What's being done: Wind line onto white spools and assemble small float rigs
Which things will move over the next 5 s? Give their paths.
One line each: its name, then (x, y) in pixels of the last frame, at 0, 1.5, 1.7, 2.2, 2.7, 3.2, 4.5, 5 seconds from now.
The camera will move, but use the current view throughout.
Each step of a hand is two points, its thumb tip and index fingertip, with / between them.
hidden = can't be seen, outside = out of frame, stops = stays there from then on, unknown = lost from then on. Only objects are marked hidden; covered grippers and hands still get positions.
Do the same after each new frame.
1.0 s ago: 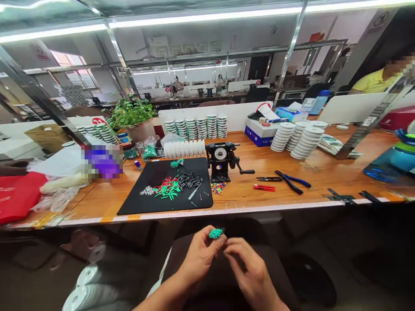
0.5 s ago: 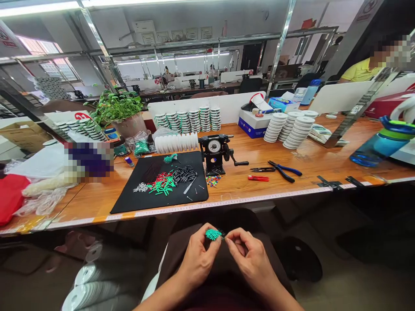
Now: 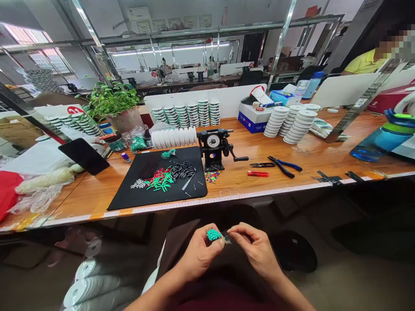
bundle of green rubber pieces on wire threaders: (213, 235) (204, 240) (206, 235) (200, 233) (209, 231) (207, 235) (213, 239) (209, 238)
left hand: (226, 240)/(217, 245) (223, 240)/(221, 245) (225, 235)/(221, 242) (218, 232)/(214, 240) (219, 228)/(213, 240) (219, 238)/(217, 248) (224, 240)/(216, 253) (222, 236)/(220, 251)
right hand: (230, 233)/(228, 238) (227, 237)/(224, 234) (228, 239)/(221, 239) (239, 233)/(231, 219) (239, 220)/(237, 221) (226, 232)/(225, 238) (222, 242)/(220, 246) (230, 236)/(224, 238)

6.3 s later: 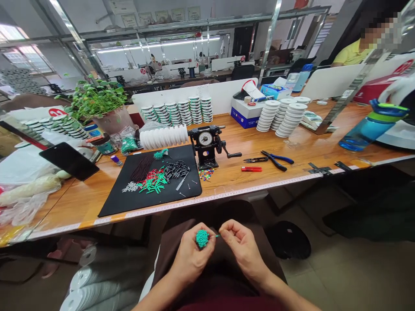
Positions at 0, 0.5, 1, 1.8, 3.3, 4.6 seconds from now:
bundle of green rubber pieces on wire threaders: (202, 238) (189, 239) (185, 242) (148, 197) (191, 239) (188, 233)
left hand: (218, 237)/(213, 244) (207, 234)/(201, 243) (199, 236)/(198, 243) (156, 196)/(155, 199) (210, 236)/(207, 242) (209, 228)/(207, 236)
right hand: (219, 230)/(218, 236) (218, 235)/(213, 237) (214, 240)/(207, 229) (214, 236)/(215, 243) (215, 237)/(223, 246) (210, 237)/(210, 239)

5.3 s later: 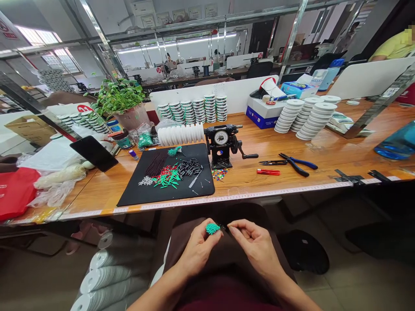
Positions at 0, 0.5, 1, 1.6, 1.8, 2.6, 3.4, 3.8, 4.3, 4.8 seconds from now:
bundle of green rubber pieces on wire threaders: (213, 228) (216, 228) (216, 225) (212, 219) (215, 220) (213, 218) (209, 215) (212, 215) (212, 212) (209, 215)
left hand: (222, 231)/(215, 239) (225, 232)/(221, 239) (224, 225)/(223, 229) (223, 217)/(216, 229) (226, 220)/(219, 231) (223, 220)/(220, 224) (219, 216)/(217, 223) (222, 221)/(220, 221) (220, 215)/(220, 218) (219, 216)/(218, 223)
right hand: (229, 228)/(227, 231) (228, 230)/(224, 235) (225, 224)/(223, 237) (224, 226)/(223, 234) (229, 226)/(228, 229) (223, 223)/(222, 224) (218, 232)/(218, 237) (220, 232)/(219, 237) (222, 232)/(219, 235) (227, 227)/(224, 229)

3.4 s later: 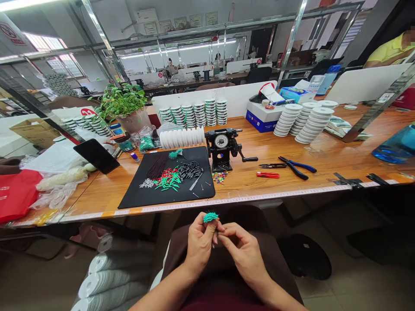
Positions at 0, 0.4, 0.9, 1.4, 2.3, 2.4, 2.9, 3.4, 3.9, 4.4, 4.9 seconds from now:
bundle of green rubber pieces on wire threaders: (210, 218) (213, 217) (213, 214) (210, 217) (212, 231) (211, 231) (214, 229) (217, 233) (204, 225) (186, 219) (205, 224)
left hand: (220, 218)/(218, 226) (223, 223)/(221, 224) (221, 217)/(221, 221) (219, 219)/(219, 225) (227, 232)/(221, 240) (228, 233)/(223, 241) (227, 238)/(223, 242) (231, 240)/(223, 244) (225, 230)/(218, 238) (205, 224)/(200, 230) (224, 234)/(219, 229)
right hand: (219, 235)/(219, 239) (221, 235)/(220, 239) (223, 235)/(219, 238) (228, 229)/(225, 232) (229, 230)/(226, 230) (229, 231)/(226, 231) (230, 231)/(225, 236) (228, 236)/(227, 241) (225, 233)/(219, 228) (247, 226)/(242, 227) (227, 231)/(226, 235)

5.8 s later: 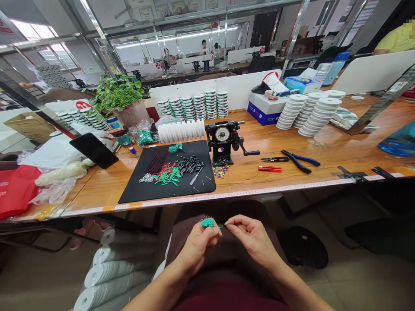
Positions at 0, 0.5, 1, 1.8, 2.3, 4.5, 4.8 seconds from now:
bundle of green rubber pieces on wire threaders: (207, 223) (210, 223) (208, 225) (198, 222) (202, 220) (210, 236) (206, 231)
left hand: (221, 230)/(217, 236) (222, 232)/(218, 236) (228, 231)/(223, 239) (219, 223)/(212, 232) (213, 220)/(209, 229) (223, 244)/(221, 244) (222, 233)/(218, 237)
right hand: (227, 225)/(225, 228) (229, 227)/(223, 229) (226, 229)/(223, 229) (233, 228)/(226, 220) (233, 214)/(233, 217) unknown

